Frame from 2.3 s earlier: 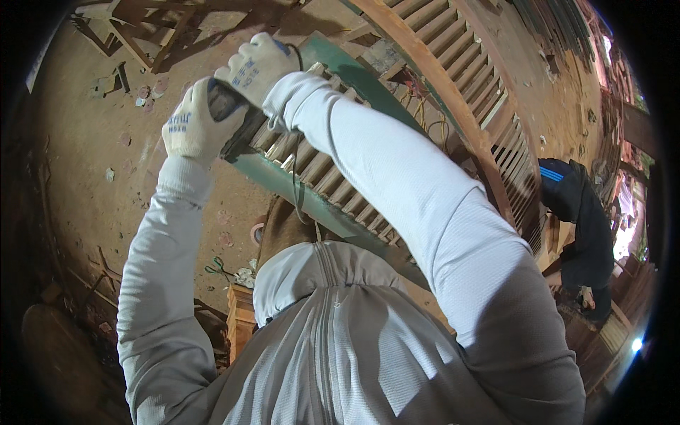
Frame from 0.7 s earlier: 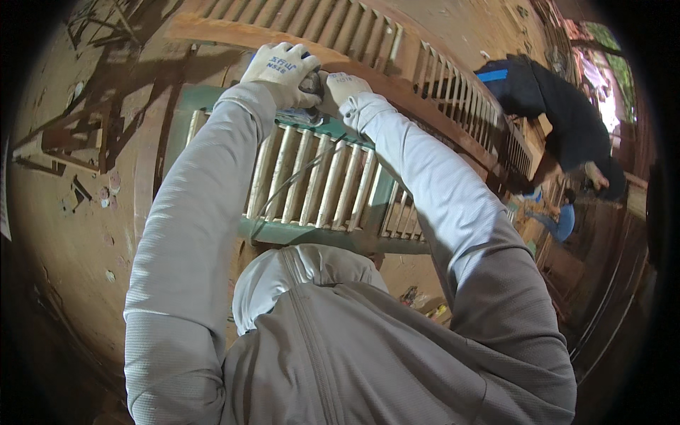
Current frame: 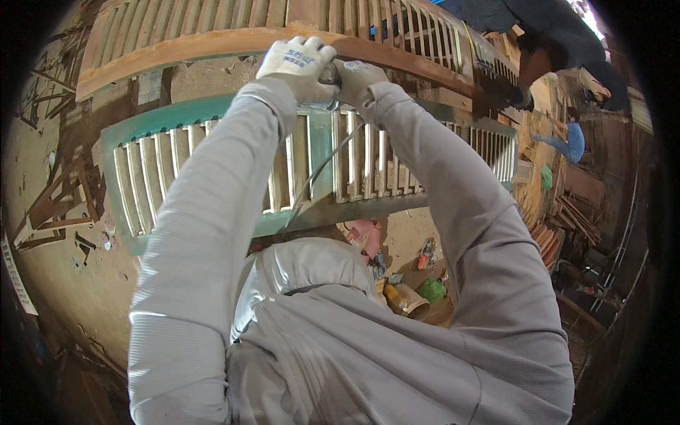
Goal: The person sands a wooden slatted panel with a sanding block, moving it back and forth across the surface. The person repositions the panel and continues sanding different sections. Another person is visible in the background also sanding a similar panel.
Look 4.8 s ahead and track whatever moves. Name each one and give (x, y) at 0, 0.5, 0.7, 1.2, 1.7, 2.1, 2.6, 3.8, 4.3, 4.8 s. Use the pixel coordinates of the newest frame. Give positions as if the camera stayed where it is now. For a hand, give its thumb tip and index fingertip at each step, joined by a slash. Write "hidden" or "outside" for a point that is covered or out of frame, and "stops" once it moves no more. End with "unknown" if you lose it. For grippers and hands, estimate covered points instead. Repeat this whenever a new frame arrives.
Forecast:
blue and gray electric sander: (325, 85) (296, 84) (315, 92) (319, 96) (314, 110) (359, 201) (381, 233) (300, 234) (364, 222) (426, 211)
green slatted shutter panel: (393, 159) (393, 159) (393, 159) (393, 159) (393, 159) (393, 159) (403, 146) (395, 153) stops
left hand: (329, 89)/(324, 54) (297, 90)/(302, 53) (314, 98)/(325, 63) (315, 99)/(328, 63) (311, 127)/(320, 80) (370, 233)/(365, 197) (236, 214)/(246, 210) (298, 264)/(300, 226) (371, 240)/(376, 217) (441, 222)/(444, 209)
right hand: (327, 88)/(328, 72) (295, 99)/(298, 77) (306, 108)/(311, 84) (318, 103)/(322, 83) (323, 128)/(320, 106) (373, 221)/(369, 202) (405, 259)/(405, 234) (314, 241)/(309, 226) (373, 229)/(372, 215) (435, 220)/(433, 207)

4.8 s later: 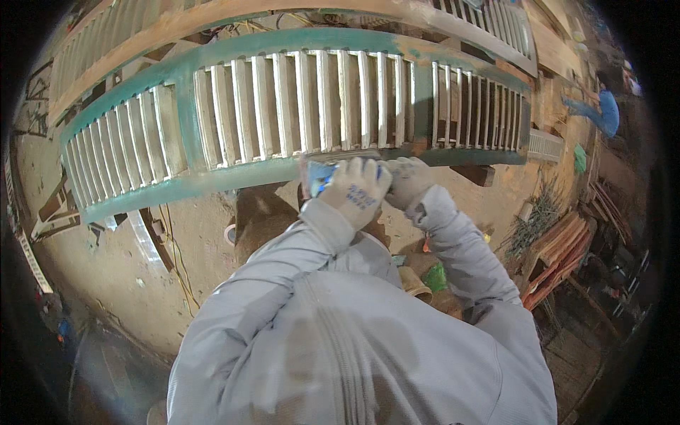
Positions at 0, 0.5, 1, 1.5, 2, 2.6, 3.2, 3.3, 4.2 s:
blue and gray electric sander: (356, 176) (312, 182) (196, 204) (319, 185) (427, 169) (379, 173) (288, 185) (326, 181) (469, 169)
left hand: (373, 192)/(375, 173) (330, 207)/(329, 173) (205, 224)/(195, 189) (327, 205)/(324, 171) (444, 191)/(445, 168) (400, 197)/(398, 169) (298, 209)/(294, 171) (334, 205)/(332, 167) (487, 179)/(491, 166)
right hand: (379, 190)/(378, 171) (337, 191)/(336, 176) (214, 204)/(215, 193) (336, 195)/(333, 177) (444, 185)/(441, 168) (399, 187)/(397, 174) (309, 194)/(306, 182) (342, 192)/(339, 179) (482, 177)/(481, 169)

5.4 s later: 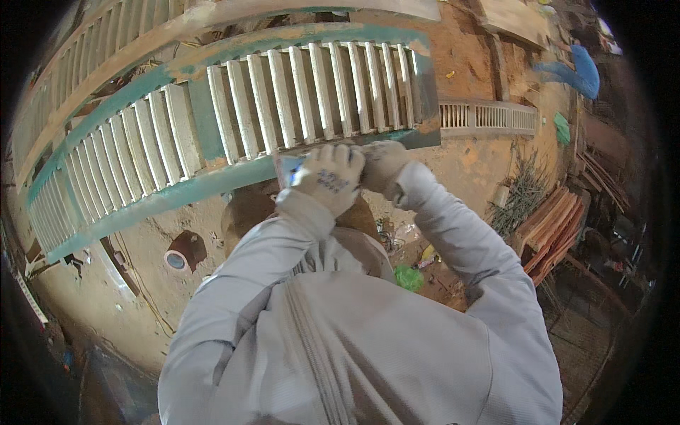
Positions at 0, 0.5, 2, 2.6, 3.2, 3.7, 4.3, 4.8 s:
blue and gray electric sander: (329, 168) (357, 159) (327, 169) (243, 204) (215, 185) (205, 167) (188, 81) (215, 180)
left hand: (355, 188)/(351, 154) (386, 173)/(383, 149) (346, 179)/(349, 158) (263, 216)/(255, 202) (232, 202)/(233, 186) (221, 170)/(221, 157) (199, 63)/(167, 46) (228, 186)/(189, 148)
right hand: (356, 175)/(354, 160) (388, 165)/(385, 157) (354, 181)/(355, 165) (266, 224)/(274, 205) (225, 225)/(236, 205) (201, 201)/(214, 183) (171, 119)/(202, 112) (214, 219)/(228, 201)

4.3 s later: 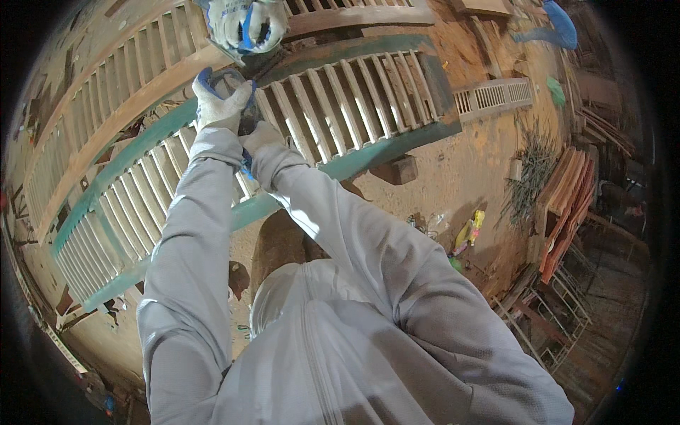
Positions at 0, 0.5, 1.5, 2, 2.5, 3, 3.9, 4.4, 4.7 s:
blue and gray electric sander: (236, 104) (278, 195) (264, 156) (239, 110) (241, 104) (312, 172) (313, 134) (284, 76) (290, 126)
left hand: (250, 85)/(208, 72) (297, 196)/(251, 166) (277, 151)/(241, 127) (250, 88)/(213, 75) (256, 86)/(219, 71) (326, 193)/(307, 149) (317, 136)/(303, 120) (292, 71)/(267, 56) (293, 121)/(273, 105)
right hand: (224, 142)/(249, 134) (280, 232)/(289, 214) (262, 202)/(269, 188) (233, 149)/(242, 144) (234, 148)/(246, 146) (333, 184)/(335, 170) (350, 134)/(351, 118) (324, 57)/(320, 42) (324, 95)/(322, 79)

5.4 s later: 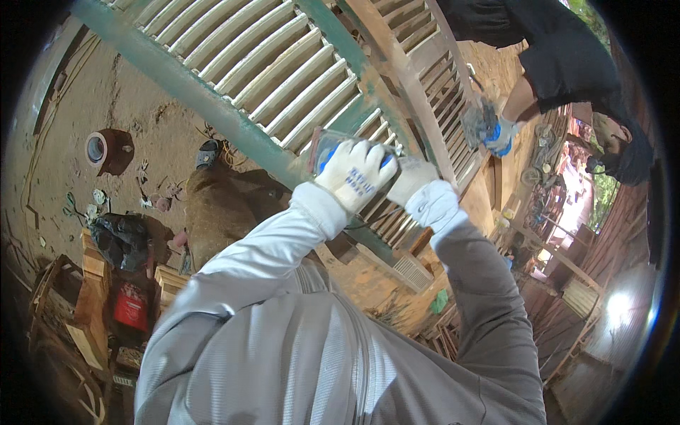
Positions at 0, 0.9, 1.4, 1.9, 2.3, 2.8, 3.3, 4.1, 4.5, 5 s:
blue and gray electric sander: (356, 165) (323, 211) (314, 199) (306, 199) (299, 198) (290, 195) (317, 194) (392, 121) (396, 117) (397, 114)
left hand: (376, 178)/(388, 160) (351, 235)/(359, 228) (329, 225)/(346, 221) (306, 235)/(329, 230) (317, 231)/(322, 234) (311, 227)/(324, 223) (338, 218)/(359, 209) (429, 128)/(431, 124) (421, 131)/(437, 121) (415, 132)/(436, 113)
right hand: (383, 176)/(388, 173) (339, 242)/(336, 231) (316, 235)/(327, 228) (303, 238)/(311, 233) (287, 240)/(294, 234) (293, 244)/(302, 234) (333, 226)/(335, 216) (397, 151)/(407, 144) (406, 148)/(415, 140) (417, 143)/(421, 143)

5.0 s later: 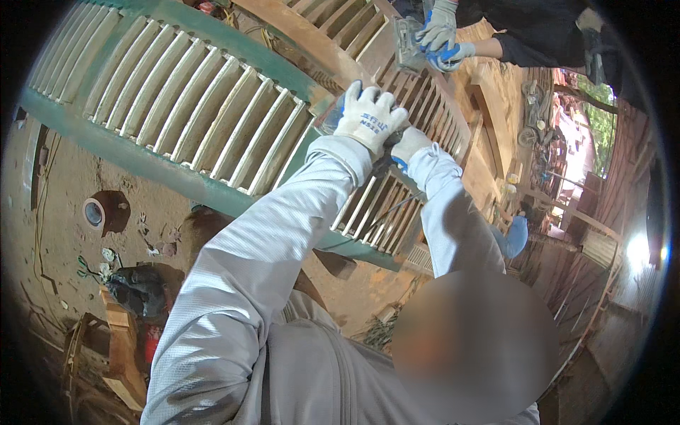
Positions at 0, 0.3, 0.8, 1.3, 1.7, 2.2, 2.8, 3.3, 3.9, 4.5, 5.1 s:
blue and gray electric sander: (361, 125) (361, 124) (360, 119) (350, 115) (356, 114) (352, 104) (279, 52) (239, 25) (282, 54) (341, 92) (324, 81)
left hand: (381, 142)/(399, 116) (375, 145)/(396, 118) (372, 133)/(398, 113) (365, 134)/(389, 106) (367, 134)/(393, 104) (364, 124)/(392, 95) (295, 62)/(320, 29) (242, 9)/outside (318, 17)/(303, 21) (376, 66)/(360, 58) (360, 53)/(347, 38)
right hand: (390, 149)/(395, 147) (385, 148)/(393, 144) (375, 143)/(387, 137) (372, 137)/(375, 132) (374, 133)/(376, 127) (369, 135)/(374, 119) (299, 79)/(305, 59) (237, 35)/(251, 21) (288, 65)/(297, 50) (354, 103)/(356, 87) (339, 94)/(345, 82)

